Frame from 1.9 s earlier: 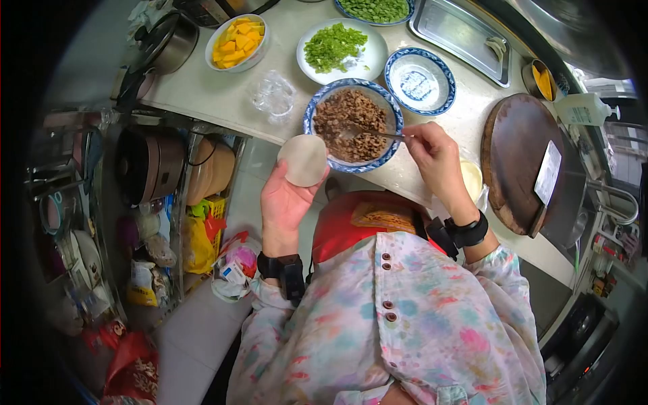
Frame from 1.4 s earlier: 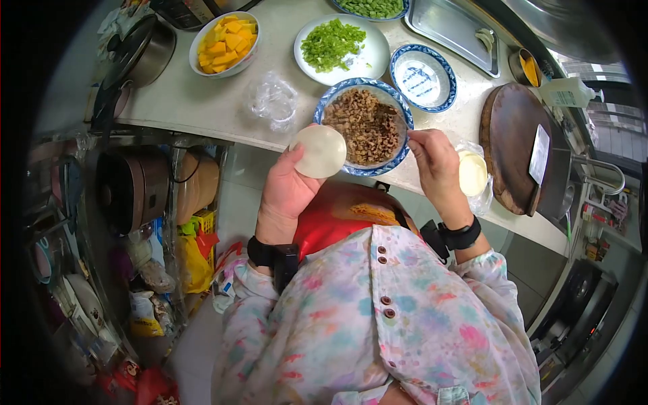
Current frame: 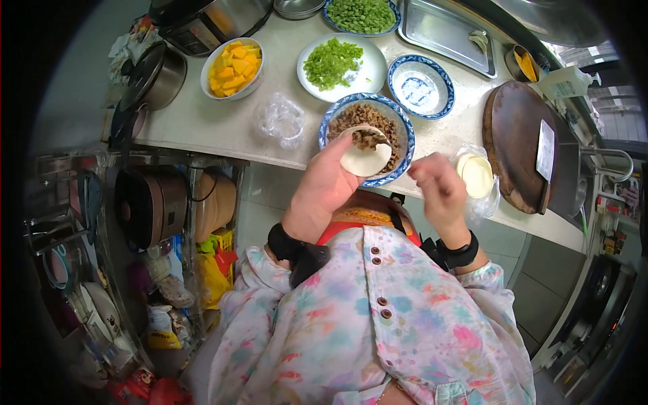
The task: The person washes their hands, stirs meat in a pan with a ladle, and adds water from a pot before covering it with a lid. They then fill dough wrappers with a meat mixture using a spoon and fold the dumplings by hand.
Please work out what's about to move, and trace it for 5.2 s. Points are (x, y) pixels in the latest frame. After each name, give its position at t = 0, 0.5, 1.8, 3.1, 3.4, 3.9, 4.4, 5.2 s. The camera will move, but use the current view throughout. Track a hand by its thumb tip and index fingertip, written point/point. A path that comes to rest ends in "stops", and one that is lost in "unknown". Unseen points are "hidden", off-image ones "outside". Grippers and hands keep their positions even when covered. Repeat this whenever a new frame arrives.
round dumpling wrapper: (364, 151) (363, 153) (379, 150) (381, 159) (384, 165) (390, 171) (390, 164) (404, 160)
left hand: (346, 132)/(364, 125) (351, 139)/(363, 127) (374, 134)/(388, 124) (362, 137)/(386, 133) (369, 143)/(390, 140) (382, 155)/(396, 149) (389, 157)/(394, 152) (401, 152)/(403, 146)
right hand: (414, 174)/(415, 166) (420, 184)/(424, 175) (402, 141)/(386, 127) (414, 187)/(410, 167) (422, 182)/(414, 168) (414, 184)/(415, 179) (410, 168)/(416, 161) (422, 167)/(430, 153)

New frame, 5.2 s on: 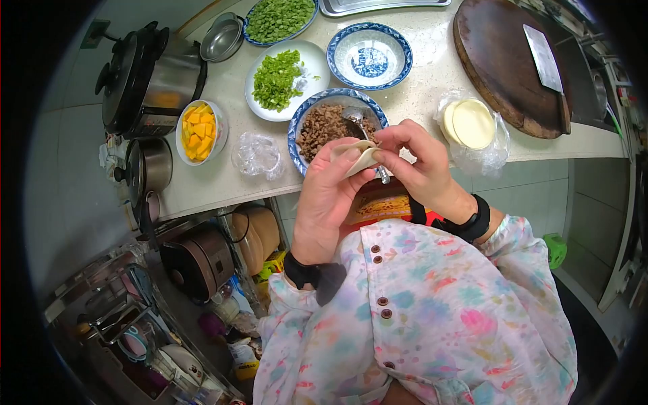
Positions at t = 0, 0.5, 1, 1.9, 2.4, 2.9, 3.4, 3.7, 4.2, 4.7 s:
round dumpling wrapper: (359, 157) (361, 161) (361, 162) (374, 172) (375, 171) (371, 167) (377, 168) stops
left hand: (351, 151)/(356, 139) (356, 150)/(357, 144) (352, 150)/(353, 144) (376, 162)/(378, 155) (373, 160)/(377, 154) (366, 154)/(371, 149) (372, 156)/(374, 152) (377, 166)/(381, 161) (371, 159)/(372, 152) (371, 163)/(372, 158)
right hand: (382, 155)/(382, 137) (381, 157)/(380, 150) (384, 158)/(377, 145) (392, 163)/(391, 156) (393, 161)/(388, 151) (387, 163)/(386, 156) (390, 163)/(387, 157) (394, 164)/(390, 157) (390, 160)/(387, 154) (388, 168)/(384, 160)

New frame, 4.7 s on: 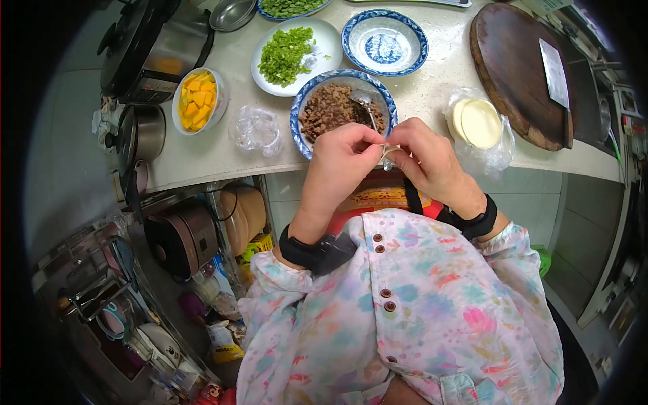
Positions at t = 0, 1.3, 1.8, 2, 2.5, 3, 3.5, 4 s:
round dumpling wrapper: (387, 153) (389, 151) (392, 158) (388, 152) (382, 148) (380, 147) (379, 151) (386, 131)
left hand: (378, 146)/(380, 142) (381, 153)/(381, 145) (374, 157)/(370, 151) (379, 154)/(376, 140) (375, 152)/(380, 138) (370, 154)/(370, 134) (374, 151)/(377, 141) (375, 130)/(376, 115)
right hand: (396, 154)/(394, 145) (393, 153)/(395, 147) (390, 154)/(392, 142) (396, 154)/(395, 139) (401, 155)/(396, 142) (398, 155)/(398, 140) (394, 159)/(391, 145) (406, 142)/(408, 117)

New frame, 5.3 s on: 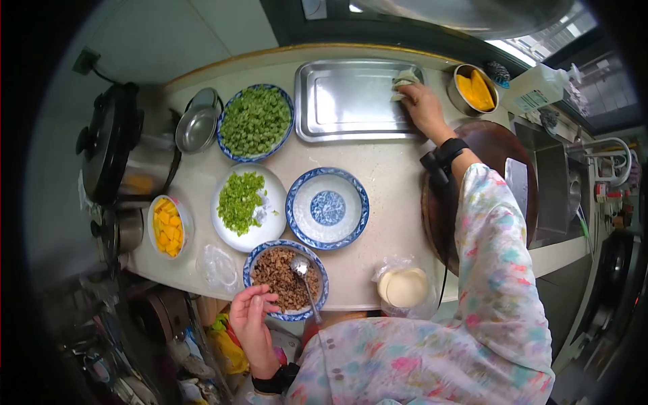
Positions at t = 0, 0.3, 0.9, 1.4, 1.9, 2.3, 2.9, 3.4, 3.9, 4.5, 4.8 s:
round dumpling wrapper: (401, 95) (401, 98) (407, 99) (490, 135) (491, 246) stops
round dumpling wrapper: (406, 288) (406, 288) (406, 288) (406, 288) (406, 288) (406, 288) (405, 287) (404, 289) (403, 306) (273, 329) (240, 325)
rectangular steel tray: (359, 100) (359, 100) (366, 98) (437, 106) (460, 212) (461, 220) stops
left hand: (256, 296)/(257, 287) (248, 302)/(249, 293) (251, 312)/(252, 303) (250, 309)/(251, 299) (257, 321)/(261, 311) (275, 333)/(272, 323) (387, 309)/(386, 291) (391, 299)/(389, 280) (367, 291)/(380, 272) (250, 347)/(265, 310) (229, 337)/(235, 309)
right hand: (406, 99)/(401, 90) (416, 97)/(412, 87) (427, 99)/(434, 93) (507, 153)/(509, 142) (501, 266)/(505, 254) (499, 274)/(504, 267) (417, 298)/(427, 284) (423, 297)/(427, 292) (419, 312)/(422, 308) (355, 333)/(338, 330) (327, 324)/(306, 320)

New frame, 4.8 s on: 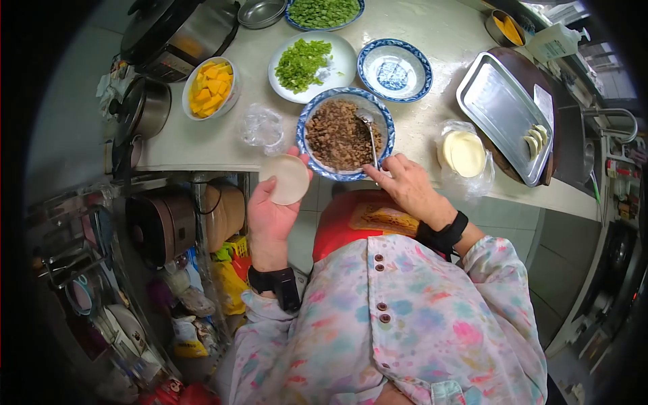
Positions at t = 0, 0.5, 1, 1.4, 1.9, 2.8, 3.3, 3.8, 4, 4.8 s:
metal spoon: (372, 140) (389, 141) (387, 145) (389, 141) (352, 153) (368, 140) (372, 129) stops
round dumpling wrapper: (283, 179) (290, 175) (294, 172) (318, 153) (337, 140) (324, 141) (336, 141) (343, 142) (346, 140) (352, 126)
left hand: (273, 178)/(285, 151) (277, 163)/(290, 151) (279, 161)/(297, 150) (304, 138)/(320, 129) (319, 125)/(341, 118) (313, 125)/(329, 117) (329, 126)/(342, 117) (333, 125)/(347, 111) (336, 125)/(351, 112) (335, 119)/(361, 111)
right hand: (389, 183)/(370, 168) (391, 159)/(393, 154) (410, 137)/(400, 141) (422, 135)/(408, 137) (367, 189)/(365, 179) (378, 172)/(377, 156) (391, 93)/(403, 84) (361, 125)/(349, 114) (378, 133)/(365, 120) (338, 174)/(333, 147)

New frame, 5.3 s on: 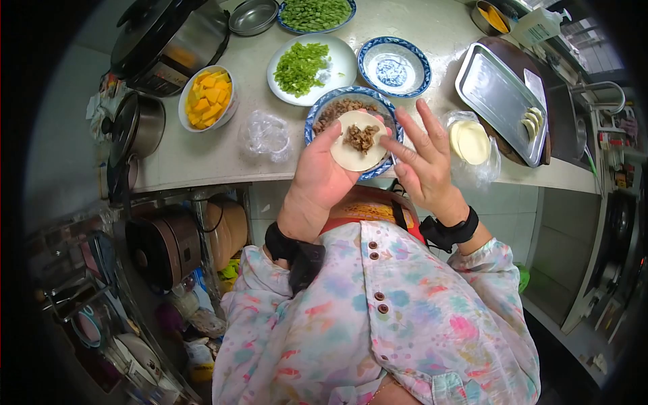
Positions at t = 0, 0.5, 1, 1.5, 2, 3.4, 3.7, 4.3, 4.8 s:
round dumpling wrapper: (359, 141) (369, 130) (369, 148) (373, 155) (385, 158) (393, 161) (395, 169) (400, 162) (399, 169)
left hand: (337, 121)/(367, 111) (344, 126)/(377, 115) (359, 131)/(374, 119) (374, 143)/(378, 132) (381, 145)/(382, 140) (398, 149)/(399, 148) (401, 156)/(405, 158) (400, 150)/(400, 148) (401, 158)/(402, 157)
right hand: (398, 162)/(389, 141) (358, 173)/(356, 144) (401, 174)/(397, 160) (398, 154)/(400, 149) (405, 148)/(409, 143) (409, 157)/(411, 154) (410, 161)/(412, 155) (415, 159)/(412, 153) (412, 166)/(413, 162)

